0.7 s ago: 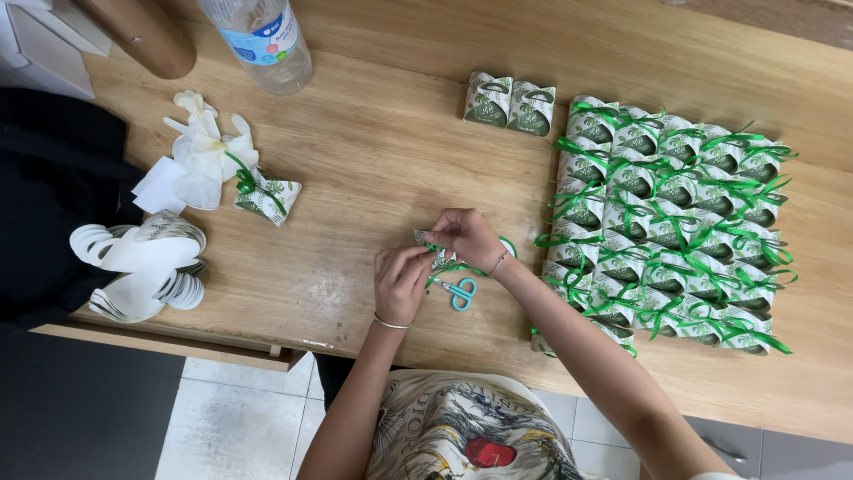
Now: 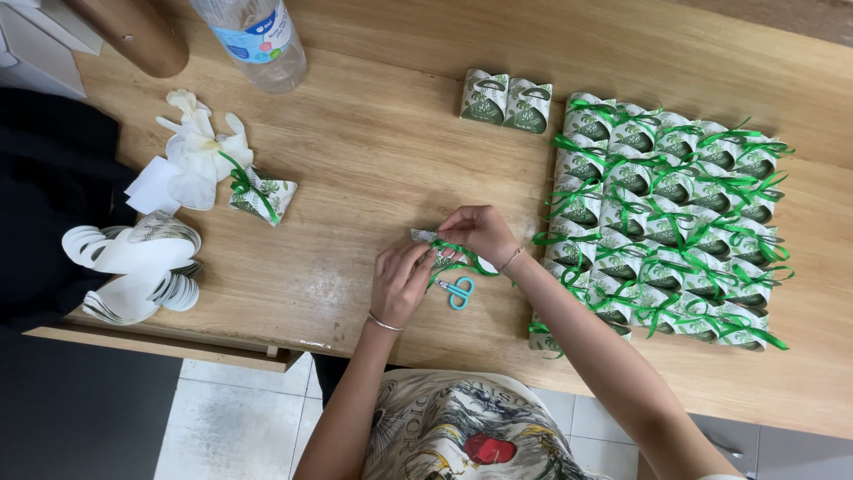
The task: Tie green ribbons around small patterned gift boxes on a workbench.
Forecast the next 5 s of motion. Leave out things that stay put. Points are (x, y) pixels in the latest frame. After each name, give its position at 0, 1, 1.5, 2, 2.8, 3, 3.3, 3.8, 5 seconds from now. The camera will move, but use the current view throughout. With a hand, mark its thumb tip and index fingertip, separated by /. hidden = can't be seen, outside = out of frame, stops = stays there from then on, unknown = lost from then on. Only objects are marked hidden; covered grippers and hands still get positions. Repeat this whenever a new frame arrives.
left hand: (431, 268)/(434, 250) (424, 275)/(430, 256) (427, 255)/(425, 247) (440, 260)/(420, 232) (401, 269)/(410, 264) (394, 250)/(418, 257) (406, 254)/(410, 261) (392, 253)/(400, 260) (419, 249)/(418, 238)
right hand: (443, 236)/(442, 231) (440, 249)/(440, 242) (444, 243)/(442, 237) (444, 241)/(443, 235) (462, 247)/(469, 246) (461, 250)/(458, 256) (468, 242)/(463, 246) (472, 244)/(468, 247) (435, 245)/(430, 235)

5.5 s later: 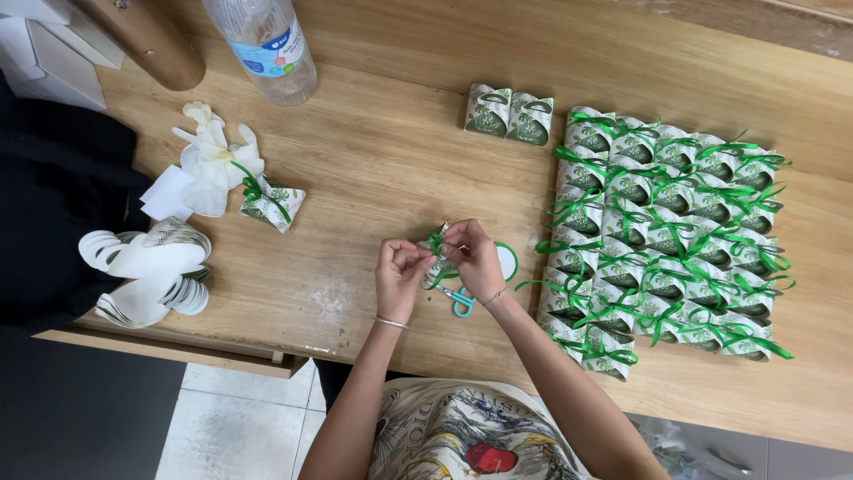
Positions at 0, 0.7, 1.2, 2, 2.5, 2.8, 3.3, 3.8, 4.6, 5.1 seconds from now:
length of green satin ribbon: (436, 247) (440, 258) (436, 254) (440, 262) (442, 266) (438, 269) (441, 259) stops
left hand: (432, 258)/(414, 243) (433, 258)/(433, 248) (430, 254)/(422, 241) (432, 267)/(437, 257) (433, 273)/(440, 259) (431, 270)/(436, 258) (431, 282)/(438, 261) (428, 284)/(437, 267) (440, 267)/(433, 265) (418, 266)/(423, 270)
right hand: (443, 247)/(444, 236) (444, 264)/(436, 253) (439, 247)/(440, 244) (438, 247)/(440, 246) (442, 260)/(440, 253) (442, 266)/(441, 256) (451, 263)/(451, 252) (452, 256)/(447, 254) (446, 259)/(443, 256) (458, 252)/(457, 248)

